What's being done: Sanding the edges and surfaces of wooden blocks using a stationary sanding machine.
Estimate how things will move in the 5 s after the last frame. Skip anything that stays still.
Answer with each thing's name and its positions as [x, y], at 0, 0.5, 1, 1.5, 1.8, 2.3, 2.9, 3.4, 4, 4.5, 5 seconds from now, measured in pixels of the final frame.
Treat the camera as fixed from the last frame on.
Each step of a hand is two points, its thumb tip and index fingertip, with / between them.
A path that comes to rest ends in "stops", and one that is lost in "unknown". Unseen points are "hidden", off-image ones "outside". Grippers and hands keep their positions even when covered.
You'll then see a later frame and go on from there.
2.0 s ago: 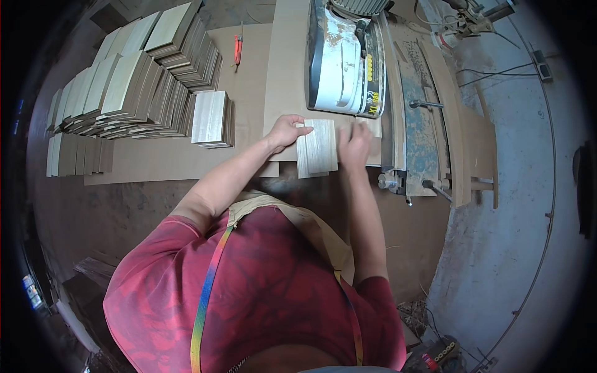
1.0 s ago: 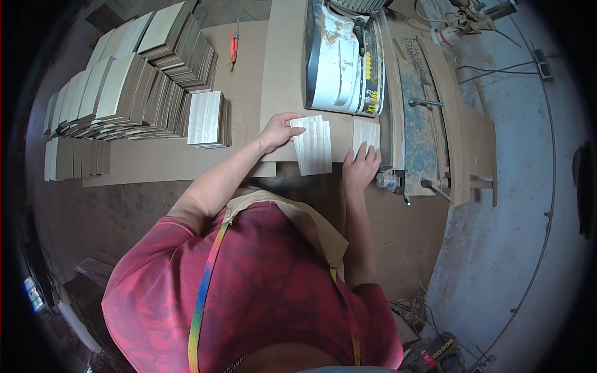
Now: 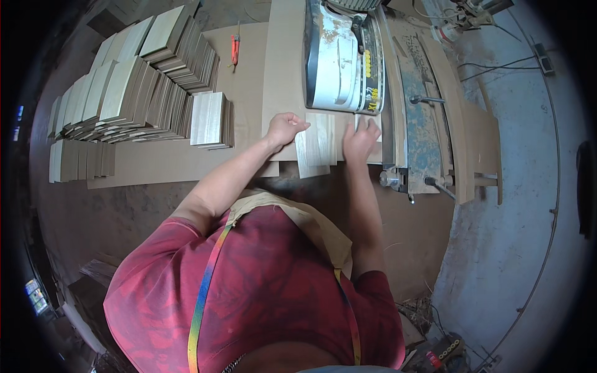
small bunch of thin wooden boards: [314, 145] [307, 154] [328, 148] [374, 133] [384, 134] hidden hidden hidden hidden hidden hidden
stack of thin wooden boards: [208, 118] [208, 118] [208, 118] [208, 118] [208, 118] [208, 118] [231, 126] [235, 124] [218, 117] [285, 142] [300, 130]
thin pale wooden board: hidden [366, 140] [369, 121] hidden hidden hidden hidden hidden hidden hidden hidden
left hand: [304, 127]/[302, 127] [302, 130]/[299, 132] [317, 132]/[318, 132] [314, 146]/[316, 149] [292, 172]/[292, 174] [235, 154]/[236, 157] [263, 135]/[262, 142] [261, 133]/[259, 139] [252, 126]/[248, 124] [297, 131]/[296, 106] [302, 122]/[303, 106]
right hand: [345, 128]/[357, 118] [352, 157]/[362, 146] [315, 165]/[331, 147] [361, 144]/[373, 136] [375, 144]/[384, 138] [313, 147]/[314, 136] [270, 143]/[277, 144] [269, 142]/[275, 142] [265, 136]/[270, 131] [321, 150]/[316, 139] [304, 149]/[321, 134]

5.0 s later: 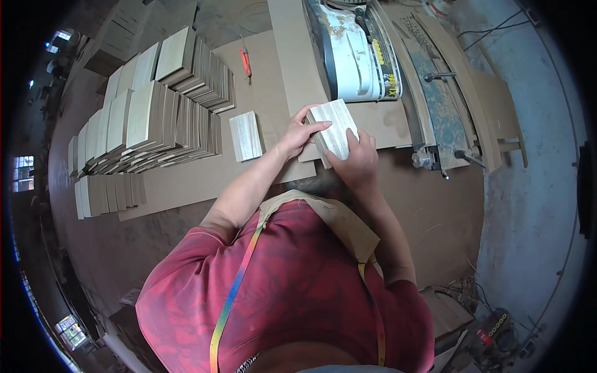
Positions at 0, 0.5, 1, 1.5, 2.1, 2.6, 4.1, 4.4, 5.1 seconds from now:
stack of thin wooden boards: [333, 131] [333, 146] [335, 131] [334, 140] [336, 140] [342, 138] [338, 139] [335, 141] [347, 136]
thin pale wooden board: hidden [363, 136] [384, 127] [384, 117] hidden hidden hidden hidden hidden
thin pale wooden board: hidden hidden hidden hidden [382, 143] [385, 118] hidden hidden hidden
thin pale wooden board: hidden hidden hidden hidden hidden hidden hidden [345, 130] [385, 116]
left hand: [325, 125]/[322, 109] [321, 131]/[323, 117] [306, 124]/[307, 111] [323, 125]/[320, 120] [321, 123]/[320, 116] [312, 124]/[313, 114] [312, 108]/[324, 112] [316, 111]/[327, 114] [316, 123]/[314, 114]
right hand: [332, 151]/[346, 133] [358, 158]/[367, 144] [374, 144]/[385, 134] [347, 142]/[358, 127] [371, 158]/[384, 146] [363, 126]/[375, 114] [331, 150]/[344, 130] [339, 148]/[352, 130] [373, 121]/[383, 111]

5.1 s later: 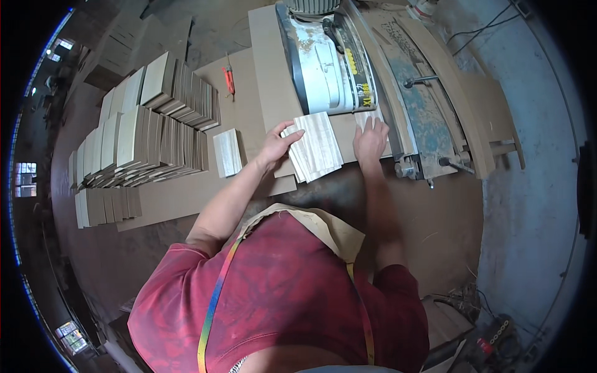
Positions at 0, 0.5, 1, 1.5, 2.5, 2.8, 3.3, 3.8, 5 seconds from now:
stack of thin wooden boards: [313, 146] [311, 151] [315, 149] [314, 152] [320, 150] [327, 149] [348, 148] [346, 147] [320, 150]
thin pale wooden board: hidden [370, 144] [372, 121] hidden hidden hidden hidden hidden hidden
thin pale wooden board: hidden hidden hidden hidden hidden hidden [398, 145] [393, 131] hidden
left hand: [300, 135]/[298, 126] [301, 137]/[300, 123] [306, 136]/[305, 126] [302, 141]/[304, 127] [309, 140]/[310, 127] [321, 138]/[316, 127] [341, 139]/[338, 125] [339, 136]/[333, 125] [308, 138]/[308, 128]
right hand: [359, 129]/[368, 119] [357, 160]/[372, 146] [330, 143]/[342, 129] [367, 150]/[379, 140] [369, 145]/[380, 134] [336, 149]/[346, 134] [391, 160]/[400, 148] [354, 149]/[363, 135] [370, 150]/[379, 138]

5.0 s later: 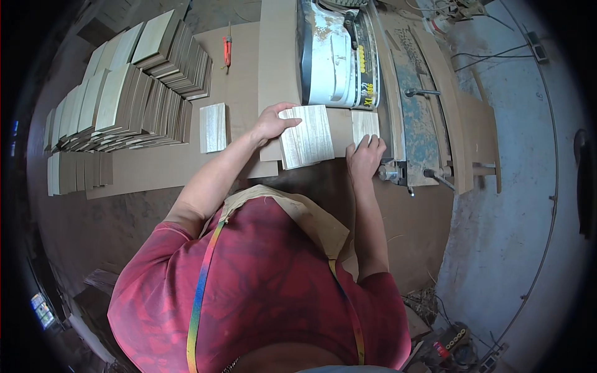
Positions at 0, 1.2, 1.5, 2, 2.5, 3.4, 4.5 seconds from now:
thin pale wooden board: hidden hidden hidden [361, 139] [367, 119] hidden hidden
right hand: [354, 144]/[366, 135] [354, 123]/[364, 116] [291, 148]/[308, 131] [344, 152]/[361, 141] [331, 124]/[342, 116] [342, 125]/[352, 117] [298, 146]/[315, 130]

